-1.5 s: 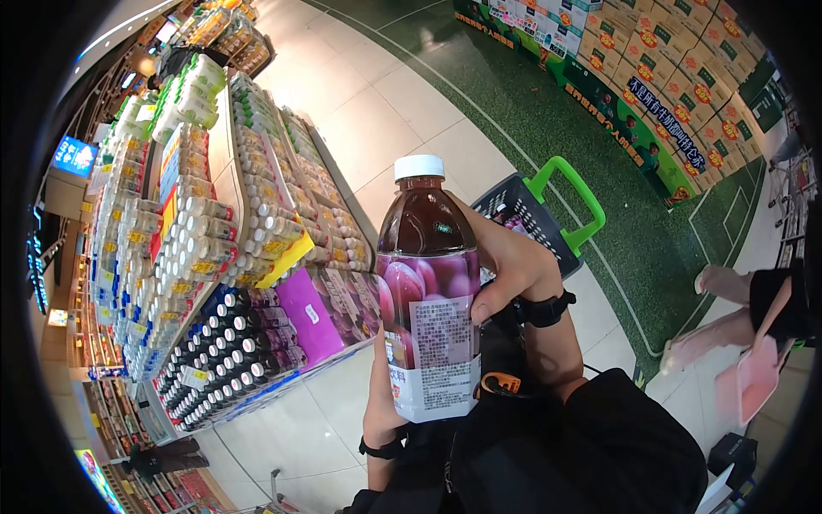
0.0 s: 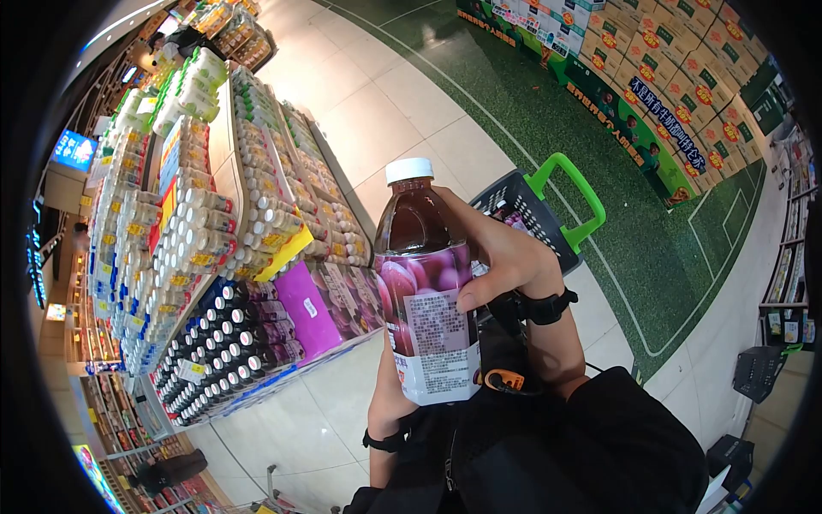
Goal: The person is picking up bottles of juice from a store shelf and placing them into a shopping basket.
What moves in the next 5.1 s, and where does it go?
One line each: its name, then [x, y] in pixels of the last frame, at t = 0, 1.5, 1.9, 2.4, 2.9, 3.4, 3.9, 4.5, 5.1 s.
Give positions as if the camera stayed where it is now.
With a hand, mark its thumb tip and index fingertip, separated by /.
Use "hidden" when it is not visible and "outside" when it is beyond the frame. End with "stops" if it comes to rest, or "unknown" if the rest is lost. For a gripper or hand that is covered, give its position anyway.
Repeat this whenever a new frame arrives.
plum juice bottle with white cap: [426, 289] [428, 280] [467, 236] [525, 256] [518, 271] stops
left hand: [455, 364]/[426, 311] [439, 366]/[399, 303] [422, 342]/[409, 321] [436, 401]/[437, 411] [443, 391]/[435, 393] [440, 384]/[430, 386] [441, 381]/[431, 384] [433, 380]/[429, 383] [404, 385]/[410, 390]
right hand: [464, 314]/[409, 188] [448, 303]/[411, 187] [468, 229]/[465, 188] [524, 244]/[549, 234] [520, 258]/[543, 262] [519, 258]/[542, 265] [516, 268]/[534, 268] [519, 262]/[525, 257] [544, 294]/[546, 292]

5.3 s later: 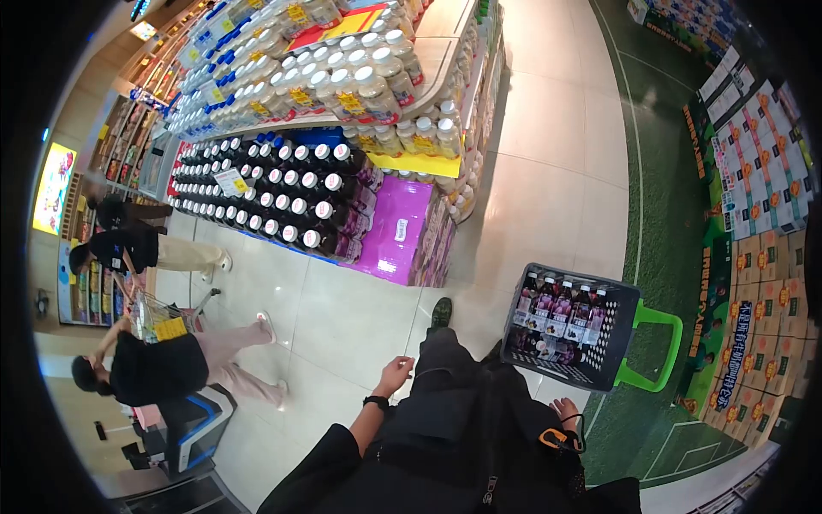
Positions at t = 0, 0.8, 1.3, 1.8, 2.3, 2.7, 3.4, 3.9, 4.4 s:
plum juice bottle with white cap: [325, 242] [321, 243] [322, 244] [335, 255] [330, 273] [302, 250] [328, 288] [436, 320] [381, 286]
left hand: [411, 355]/[409, 357] [320, 232]/[306, 229] [321, 234]/[308, 226] [334, 249]/[320, 235] [326, 268]/[313, 251] [282, 241]/[273, 225] [246, 295]/[245, 248] [323, 343]/[393, 266] [254, 217]/[342, 239]
right hand: [566, 393]/[565, 391] [537, 357]/[537, 355] [491, 376]/[502, 370] [485, 369]/[491, 366] [501, 370]/[503, 370] [591, 323]/[602, 314] [290, 330]/[313, 242] [322, 350]/[451, 261] [322, 335]/[447, 241]

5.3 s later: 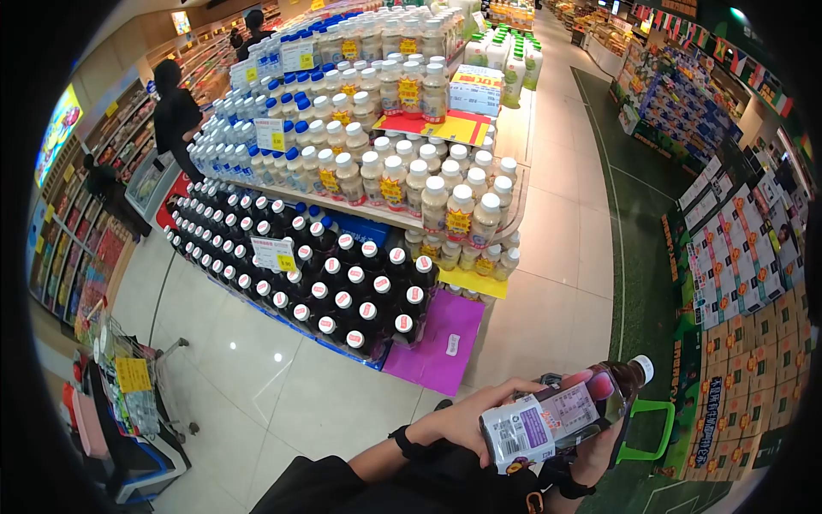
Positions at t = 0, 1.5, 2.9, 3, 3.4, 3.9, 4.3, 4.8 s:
plum juice bottle with white cap: [563, 415] [572, 411] [633, 438] [642, 442] [666, 451] [669, 453] [683, 461] [683, 460]
left hand: [481, 472]/[541, 384] [499, 471]/[554, 373] [591, 506]/[619, 416] [599, 511]/[627, 422] outside/[647, 434] [656, 496]/[629, 439] [651, 508]/[654, 447] outside/[666, 452]
right hand: [607, 429]/[609, 367] [614, 425]/[620, 362] [663, 443]/[661, 384] [677, 445]/[670, 387] [692, 450]/[683, 398] [679, 470]/[703, 407] [681, 490]/[717, 417] [678, 492]/[714, 414]

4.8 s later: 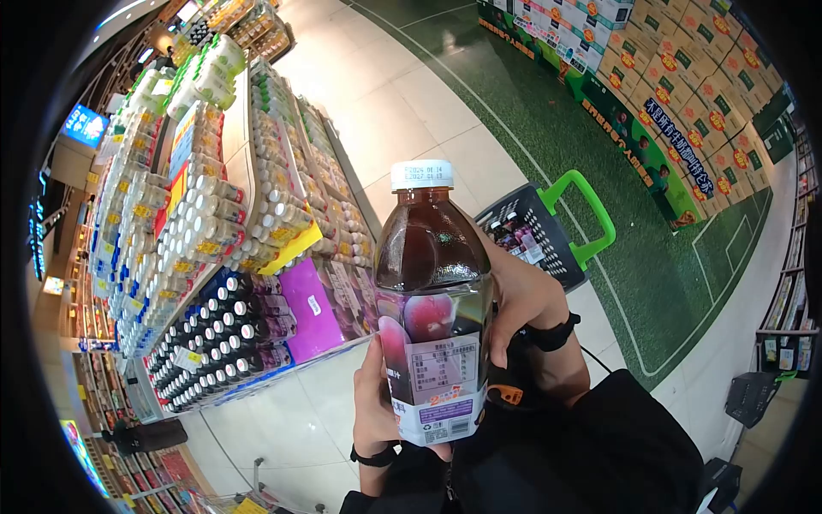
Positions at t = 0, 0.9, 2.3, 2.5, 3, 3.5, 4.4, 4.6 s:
plum juice bottle with white cap: [433, 312] [455, 321] [443, 315] [447, 303] [459, 287] [459, 295] [446, 305] [457, 322]
left hand: [449, 447]/[373, 319] [458, 464]/[396, 332] [459, 422]/[393, 319] [462, 402]/[398, 309] [466, 390]/[407, 300] [460, 377]/[421, 307] [396, 374]/[379, 314] [432, 447]/[380, 321]
right hand: [488, 371]/[434, 193] [502, 379]/[467, 205] [463, 329]/[441, 206] [446, 279]/[437, 212] [467, 292]/[450, 198] [482, 343]/[443, 235] [465, 265]/[444, 203] [476, 257]/[440, 215]

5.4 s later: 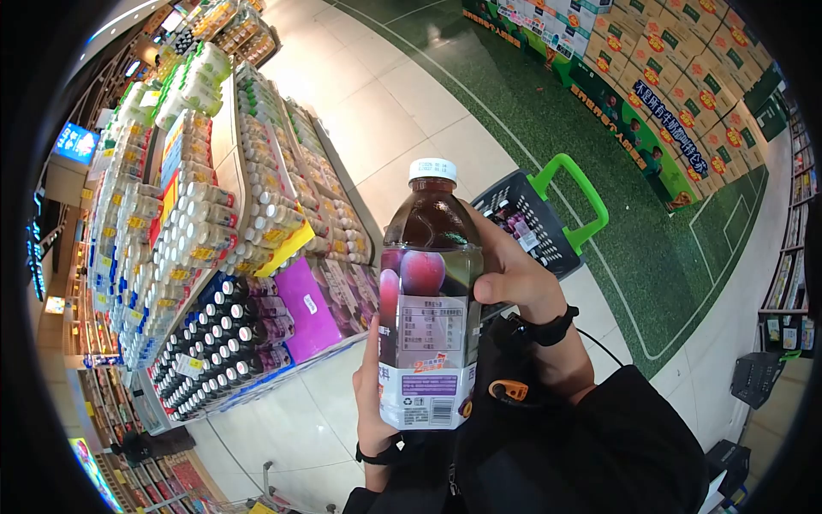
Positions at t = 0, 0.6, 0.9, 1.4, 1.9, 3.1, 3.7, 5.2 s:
plum juice bottle with white cap: [429, 302] [417, 306] [416, 308] [417, 306] [421, 299] [424, 261] [542, 260] [524, 276]
left hand: [430, 373]/[383, 320] [402, 348]/[387, 306] [382, 345]/[390, 313] [367, 336]/[387, 297] [367, 324]/[388, 296] [446, 345]/[397, 283] [439, 365]/[433, 368] [439, 373]/[435, 375]
right hand: [479, 280]/[426, 195] [475, 321]/[421, 198] [473, 325]/[419, 200] [474, 323]/[413, 202] [478, 315]/[417, 191] [479, 258]/[488, 159] [534, 240]/[555, 230] [528, 265]/[545, 260]

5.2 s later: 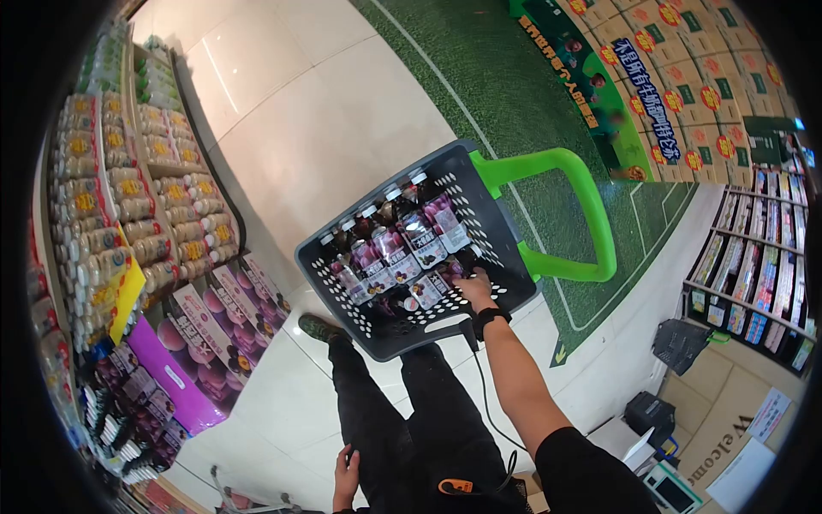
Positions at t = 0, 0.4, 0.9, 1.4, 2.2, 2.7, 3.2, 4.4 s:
left hand: [355, 451]/[350, 444] [336, 474]/[341, 467] [302, 460]/[304, 451] [260, 452]/[264, 444] [173, 490]/[180, 486] [129, 458]/[123, 459] [131, 450]/[128, 453] unknown
right hand: [455, 276]/[477, 264] [497, 308]/[494, 294] [540, 360]/[540, 345] [592, 400]/[588, 376] unknown

